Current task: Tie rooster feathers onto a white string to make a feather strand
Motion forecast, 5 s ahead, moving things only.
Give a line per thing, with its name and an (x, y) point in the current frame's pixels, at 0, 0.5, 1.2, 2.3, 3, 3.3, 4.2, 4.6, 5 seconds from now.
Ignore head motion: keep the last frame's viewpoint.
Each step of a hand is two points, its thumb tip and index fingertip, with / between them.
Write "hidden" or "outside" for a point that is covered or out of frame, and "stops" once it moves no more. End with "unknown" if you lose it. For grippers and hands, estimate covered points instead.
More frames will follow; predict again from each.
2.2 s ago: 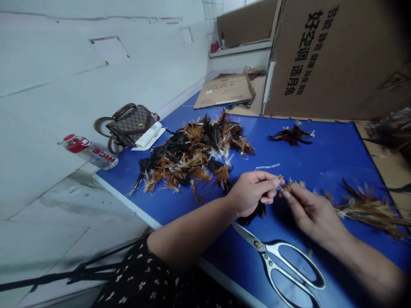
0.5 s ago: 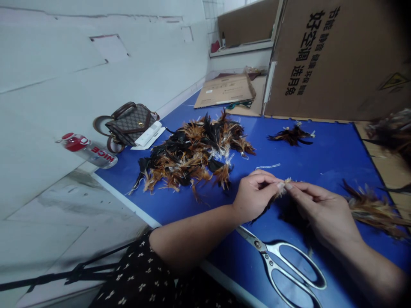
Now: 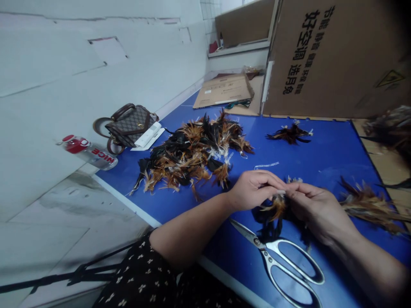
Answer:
black and brown feather bundle: (274, 214) (285, 240) (289, 255) (296, 238) (281, 200) (280, 199) (274, 225) (277, 231) (275, 233)
white string: (283, 192) (291, 195) (284, 193) (282, 196) (277, 196) (280, 196) (284, 193) (282, 176) (283, 176)
left hand: (290, 191)/(285, 195) (299, 202)/(284, 193) (306, 220)/(288, 211) (293, 203)/(278, 193) (299, 203)/(278, 194) (293, 194)/(280, 194) (295, 191)/(277, 190) (293, 188)/(272, 187) (292, 190)/(273, 189)
right hand: (282, 186)/(280, 194) (301, 183)/(307, 202) (292, 190)/(281, 192) (291, 198)/(292, 206) unknown

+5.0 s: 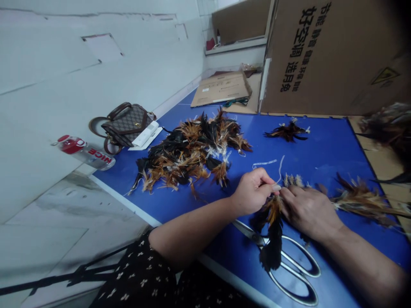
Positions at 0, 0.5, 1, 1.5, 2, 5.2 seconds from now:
black and brown feather bundle: (273, 229) (259, 220) (259, 221) (256, 226) (259, 221) (263, 224)
white string: (280, 174) (280, 192) (280, 196) (277, 194) (278, 199) (276, 194)
left hand: (289, 188)/(270, 187) (290, 197)/(277, 193) (290, 201)/(280, 196) (277, 201)/(277, 201) (280, 198)/(279, 199) (271, 193)/(276, 193)
right hand: (279, 196)/(283, 203) (287, 194)/(284, 196) (283, 193)/(284, 200) (281, 198)/(278, 199) (285, 191)/(278, 185) (279, 193)/(279, 197)

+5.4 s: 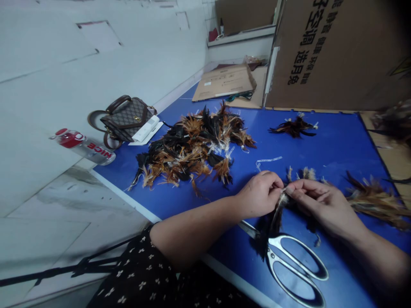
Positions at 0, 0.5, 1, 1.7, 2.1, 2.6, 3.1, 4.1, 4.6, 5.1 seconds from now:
black and brown feather bundle: (270, 222) (271, 224) (269, 225) (273, 217) (298, 223) (293, 226) (286, 226) (254, 200) (253, 162) (240, 150)
white string: (284, 192) (283, 193) (284, 192) (285, 185) (288, 186) (289, 189) (290, 189) (282, 176) (270, 173) (263, 164)
silver scissors: (272, 248) (272, 248) (272, 248) (272, 248) (272, 248) (272, 248) (272, 248) (272, 248) (272, 248) (285, 216)

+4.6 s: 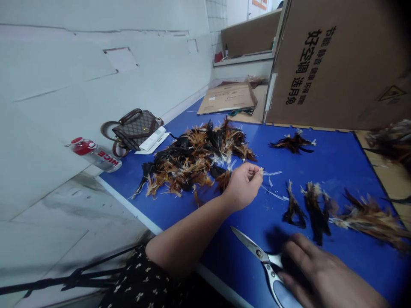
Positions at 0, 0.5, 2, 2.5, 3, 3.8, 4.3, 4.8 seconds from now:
black and brown feather bundle: (253, 176) (241, 164) (258, 221) (258, 228) (236, 182) (256, 182) (299, 130) (286, 142)
white string: (270, 187) (263, 178) (271, 182) (267, 184) (264, 185) stops
silver scissors: (268, 261) (284, 232) hidden (298, 226) (284, 237) (263, 256) stops
left hand: (266, 172)/(260, 175) (257, 157)/(249, 163) (288, 181)/(271, 187) (291, 187)/(275, 193) (251, 151)/(241, 157) (279, 164)/(275, 170) (314, 131)/(307, 130) (369, 189)/(350, 184)
right hand: (286, 272)/(274, 251) (284, 248)/(295, 249) unknown

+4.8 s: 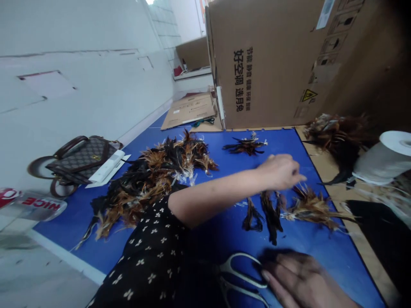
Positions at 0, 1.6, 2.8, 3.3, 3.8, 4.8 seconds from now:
light brown feather bunch: (311, 210) (218, 200) (218, 274) (203, 261) stops
dark brown feather bunch: (315, 200) (282, 208) (252, 213) stops
black feather bunch: (271, 216) (271, 216) hidden (232, 208) (210, 231) (213, 249)
left hand: (304, 179)/(292, 177) (225, 200)/(227, 201) (238, 277)/(258, 267) (227, 207)/(235, 202) (218, 206)/(228, 213) (227, 225)/(237, 232)
right hand: (274, 274)/(261, 276) (297, 218)/(300, 217) unknown

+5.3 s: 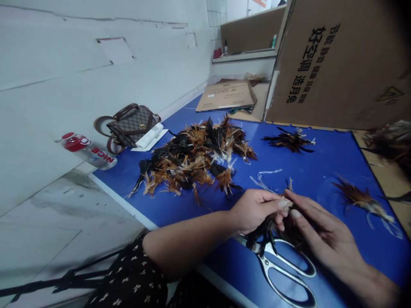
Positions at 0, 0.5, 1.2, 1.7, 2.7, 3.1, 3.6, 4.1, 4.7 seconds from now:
light brown feather bunch: (294, 234) (294, 234) (294, 234) (294, 234) (294, 234) (281, 231) (290, 216) (299, 207) (299, 203)
black feather bunch: (267, 226) (266, 229) (274, 205) (246, 166) (257, 207) (249, 197) (251, 199) (257, 206) (269, 205)
thin black feather tuft: (290, 187) (290, 187) (290, 187) (294, 204) (309, 188) (315, 181) stops
left hand: (295, 203)/(288, 212) (301, 213)/(287, 220) (285, 189)/(282, 191) (236, 144)/(237, 152) (270, 174)/(265, 183) (256, 163)/(254, 172) (262, 168)/(257, 176) (266, 171)/(262, 179) (271, 179)/(266, 186)

